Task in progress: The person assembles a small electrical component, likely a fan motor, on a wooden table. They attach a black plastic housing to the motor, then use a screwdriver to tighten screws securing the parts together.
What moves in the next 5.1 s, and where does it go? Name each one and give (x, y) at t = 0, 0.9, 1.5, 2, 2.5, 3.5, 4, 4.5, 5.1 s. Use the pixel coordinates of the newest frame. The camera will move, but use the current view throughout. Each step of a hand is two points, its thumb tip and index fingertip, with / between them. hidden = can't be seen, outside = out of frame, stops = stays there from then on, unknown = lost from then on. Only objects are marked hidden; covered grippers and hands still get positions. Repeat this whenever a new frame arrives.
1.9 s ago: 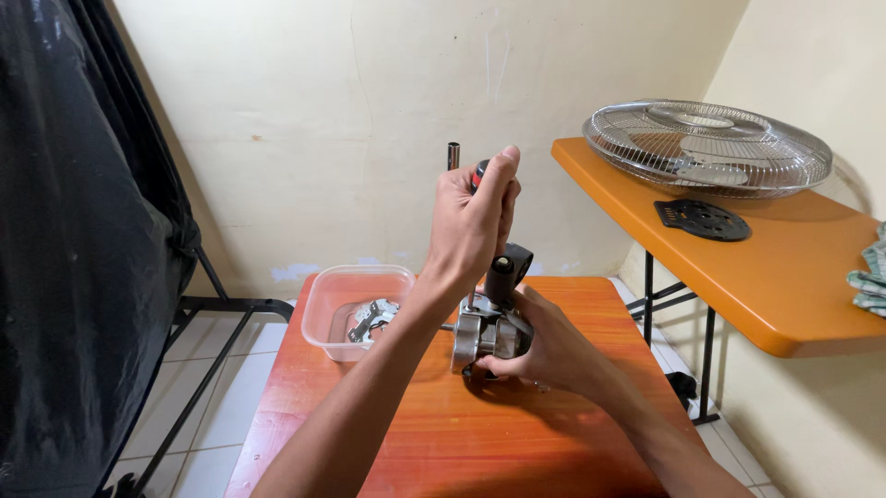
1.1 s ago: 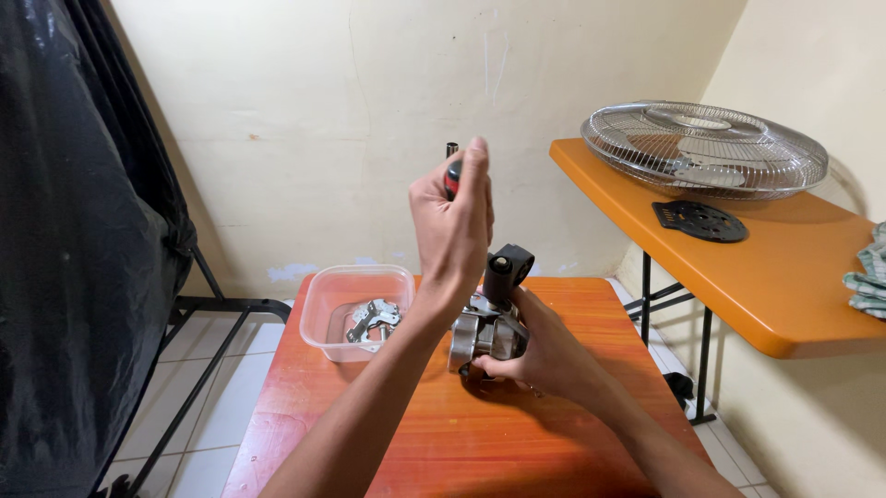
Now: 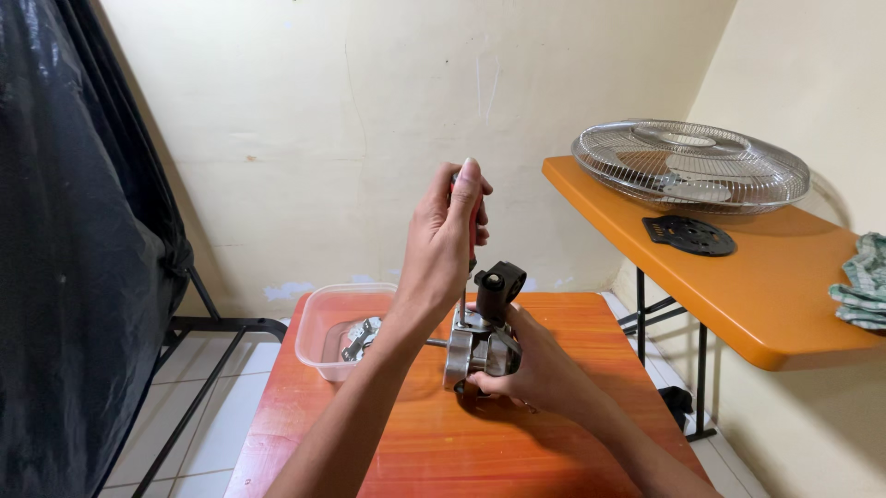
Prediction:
red and black screwdriver: (468, 242) (471, 227) (478, 244) (478, 244) (482, 252) (467, 223) (481, 237) (482, 249) (423, 270)
left hand: (468, 167)/(483, 201) (490, 166)/(497, 212) (491, 160)/(482, 219) (489, 158)/(480, 218) (500, 177)/(490, 233) (482, 183)/(489, 222) (483, 175)/(488, 226) (496, 185)/(495, 233) (400, 200)/(415, 246)
right hand: (473, 382)/(482, 310) (470, 378)/(480, 310) (471, 379)/(469, 308) (474, 380)/(470, 299) (480, 387)/(478, 306) (485, 335)/(482, 309) (483, 335)/(475, 308) (465, 382)/(475, 307) (482, 376)/(478, 303)

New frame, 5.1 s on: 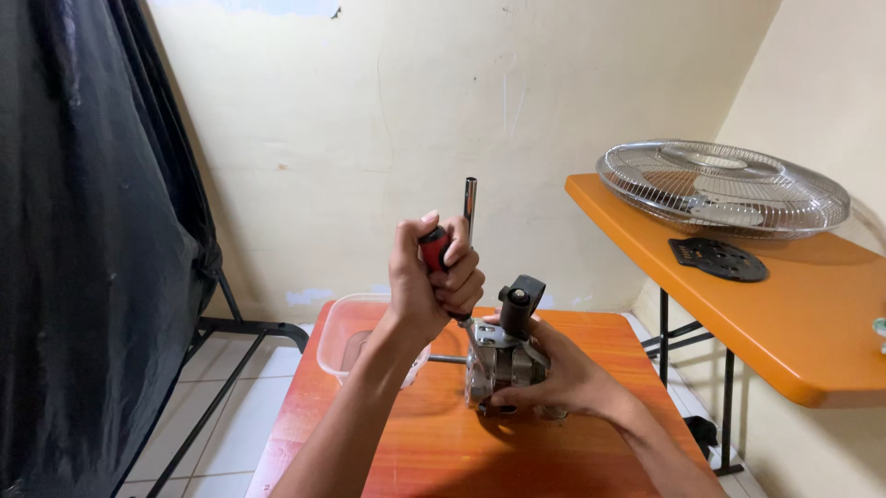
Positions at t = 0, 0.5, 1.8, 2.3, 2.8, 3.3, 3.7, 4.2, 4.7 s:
red and black screwdriver: (448, 284) (475, 301) (394, 317) (326, 300) (334, 295) (332, 289) (333, 289) (329, 306) (334, 312)
metal fan motor with black housing: (507, 360) (500, 358) (490, 349) stops
clear plastic container of parts: (360, 340) (360, 340) (360, 340) (382, 338) (378, 326) (373, 317) (371, 319) (373, 330) (373, 338)
left hand: (429, 214)/(441, 260) (468, 240)/(479, 284) (418, 321)/(419, 326) (362, 327)/(330, 304) (344, 302)/(342, 295) (347, 288)/(339, 286) (348, 291)/(340, 289) (345, 312)/(333, 304) (347, 316)/(337, 312)
right hand: (500, 391)/(499, 317) (479, 365)/(491, 355) (430, 319)/(434, 261) (410, 338)/(390, 334) (423, 332)/(408, 336) (425, 328)/(415, 332) (423, 342)/(418, 335) (419, 330)/(424, 335) (427, 335)/(424, 322)

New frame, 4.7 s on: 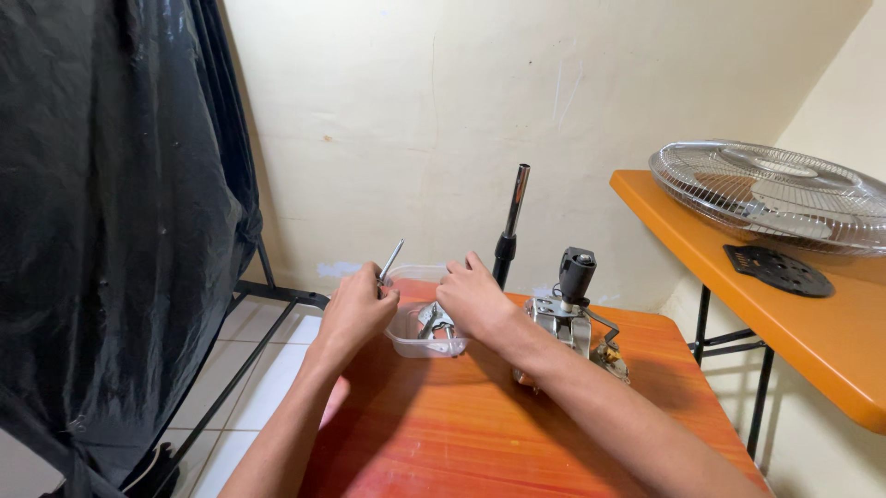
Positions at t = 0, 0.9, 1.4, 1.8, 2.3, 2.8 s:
red and black screwdriver: (377, 285) (439, 263) (492, 250) (489, 254) (489, 263) (499, 294)
metal fan motor with black housing: (562, 331) (562, 331) (562, 331) (562, 331) (556, 340) (560, 351)
clear plastic container of parts: (426, 313) (452, 311) stops
small screw: hidden (508, 235) (552, 245) (545, 255) hidden hidden
left hand: (390, 290)/(378, 285) (478, 252)/(483, 252) (539, 244)/(540, 253) (536, 248)/(533, 258) (525, 278)/(525, 275) (541, 315)/(537, 311)
right hand: (463, 317)/(461, 304) (517, 249)/(521, 237) (552, 257)/(557, 245) (549, 265)/(551, 253) (542, 319)/(545, 293) (538, 397)/(545, 312)

